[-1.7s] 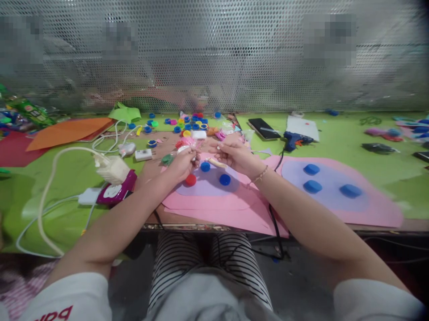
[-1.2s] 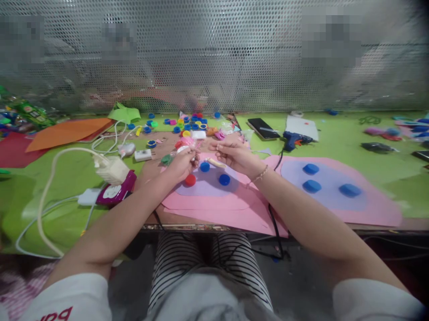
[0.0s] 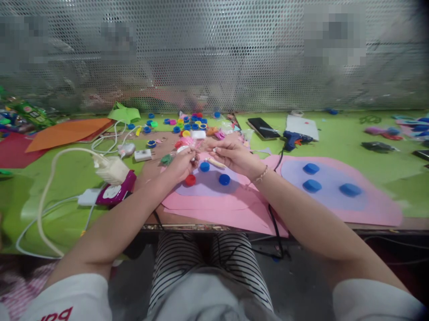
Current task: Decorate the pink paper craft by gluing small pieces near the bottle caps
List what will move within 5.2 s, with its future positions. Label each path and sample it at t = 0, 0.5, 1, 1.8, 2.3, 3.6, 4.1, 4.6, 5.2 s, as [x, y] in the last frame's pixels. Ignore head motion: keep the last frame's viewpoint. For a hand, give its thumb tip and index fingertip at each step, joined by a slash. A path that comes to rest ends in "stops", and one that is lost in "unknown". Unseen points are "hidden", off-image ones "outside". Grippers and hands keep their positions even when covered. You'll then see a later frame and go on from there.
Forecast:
cream-colored modeling stick: [217, 163] [217, 163] [217, 163] [217, 163] [217, 163] [207, 148] [205, 156] [208, 160] [215, 173]
left hand: [197, 154]/[197, 152] [197, 153]/[197, 152] [197, 154]/[198, 152] [198, 154]/[197, 152] [199, 154]/[197, 153] [205, 151]/[202, 154] [204, 151]/[199, 154] [206, 155]/[201, 156] [213, 168]/[213, 169]
right hand: [214, 150]/[212, 145] [215, 153]/[211, 147] [215, 148]/[214, 149] [216, 147]/[213, 147] [222, 147]/[218, 140] [212, 154]/[215, 157] [217, 158]/[209, 154] [218, 152]/[217, 145] [215, 144]/[219, 151]

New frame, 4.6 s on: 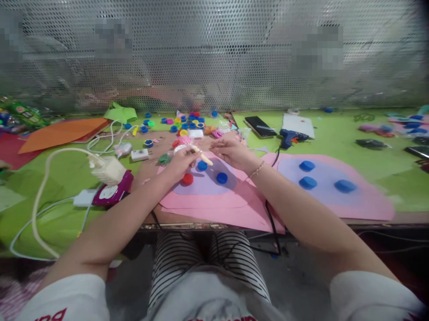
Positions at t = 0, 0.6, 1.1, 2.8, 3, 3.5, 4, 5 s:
cream-colored modeling stick: [204, 159] [212, 171] [210, 173] [208, 174] [208, 174] [208, 176] [208, 175] [213, 145]
left hand: [203, 153]/[198, 155] [210, 167]/[210, 168] [210, 169]/[212, 168] [208, 164]/[209, 165] [206, 166]/[210, 167] [207, 167]/[210, 169] [207, 167]/[209, 166] [186, 147]/[184, 144]
right hand: [215, 151]/[214, 143] [212, 142]/[216, 150] [208, 153]/[207, 148] [208, 158]/[204, 154] [208, 158]/[205, 154] [208, 159]/[206, 157] [207, 158]/[205, 156] [217, 154]/[216, 153]

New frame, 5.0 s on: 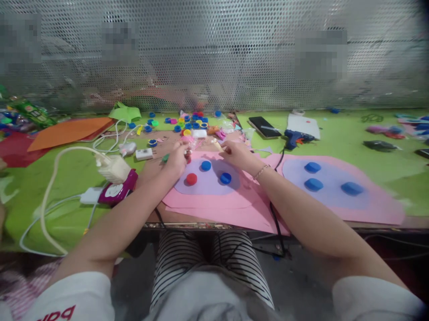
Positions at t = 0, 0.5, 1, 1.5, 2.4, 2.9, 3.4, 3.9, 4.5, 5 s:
cream-colored modeling stick: [217, 145] [217, 154] [210, 157] [218, 157] [218, 155] hidden hidden hidden hidden hidden
clear bag of white clay: [186, 148] [186, 144] [188, 148] [189, 151] [204, 150] [207, 157] [208, 156] [205, 156] [208, 160] [205, 153]
left hand: [190, 146]/[188, 144] [192, 142]/[190, 141] [210, 158]/[203, 152] [188, 156]/[192, 150] [203, 154]/[207, 146] [208, 162]/[211, 154] [212, 161]/[214, 155] [210, 157]/[213, 152] [210, 158]/[213, 156] [206, 150]/[210, 148]
right hand: [221, 154]/[220, 153] [215, 156]/[216, 152] [204, 162]/[202, 155] [220, 144]/[221, 142] [218, 149]/[212, 149] [215, 153]/[209, 153] [213, 155]/[211, 155] [213, 155]/[208, 155] [211, 167]/[203, 163] [212, 158]/[205, 154]

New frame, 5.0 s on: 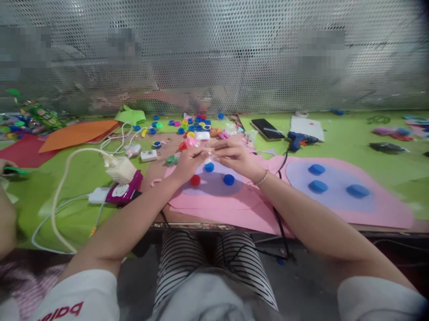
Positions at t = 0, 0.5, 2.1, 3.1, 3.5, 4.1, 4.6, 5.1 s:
clear bag of white clay: [209, 154] [193, 143] hidden [163, 158] stops
bag of bright pink clay: [192, 142] hidden [194, 137] [205, 151] [205, 149] [209, 154] [196, 164] [205, 150]
left hand: [210, 152]/[213, 150] [189, 139]/[191, 137] [194, 148]/[192, 146] [209, 155]/[210, 144] [208, 154]/[209, 146] [211, 156]/[212, 159] [200, 138]/[201, 149] [204, 143]/[205, 147]
right hand: [216, 160]/[209, 155] [223, 153]/[215, 151] [221, 160]/[213, 163] [220, 154]/[212, 150] [218, 159]/[209, 145] [221, 164]/[217, 164] [211, 180]/[203, 177] [214, 159]/[213, 161]

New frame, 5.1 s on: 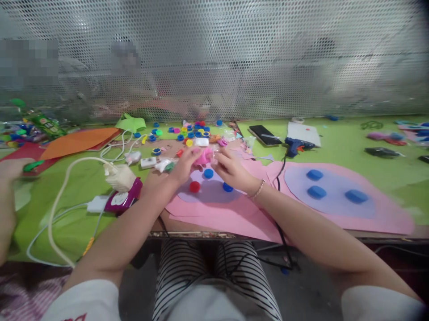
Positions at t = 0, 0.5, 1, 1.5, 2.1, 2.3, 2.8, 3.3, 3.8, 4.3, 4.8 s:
left hand: [203, 150]/[205, 154] [208, 157]/[207, 154] [209, 161]/[206, 156] [212, 162]/[208, 158] [208, 156]/[204, 154] [210, 158]/[208, 156] [215, 162]/[212, 171] [206, 149]/[208, 163] [202, 147]/[206, 161] [208, 150]/[210, 160] [208, 150]/[211, 161]
right hand: [214, 166]/[212, 168] [220, 155]/[217, 157] [216, 162]/[217, 163] [215, 164]/[218, 166] [221, 156]/[221, 161] [217, 162]/[217, 163] [216, 167]/[221, 171] [217, 161]/[220, 167] [219, 154]/[223, 163] [221, 158]/[220, 156] [213, 164]/[215, 163]

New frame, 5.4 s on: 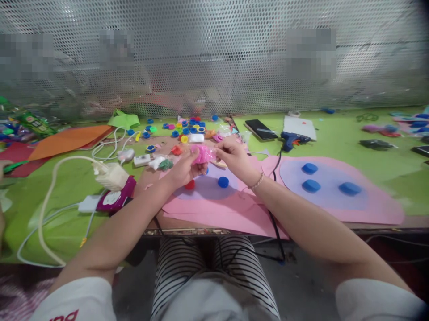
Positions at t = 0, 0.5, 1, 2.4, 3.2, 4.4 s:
left hand: [200, 146]/[204, 158] [196, 144]/[201, 155] [199, 144]/[203, 153] [204, 150]/[205, 152] [205, 154]/[203, 156] [207, 158]/[204, 166]
right hand: [212, 150]/[214, 155] [211, 149]/[210, 148] [211, 153]/[209, 154] [208, 154]/[206, 154] [207, 157]/[204, 154] [211, 157]/[216, 165]

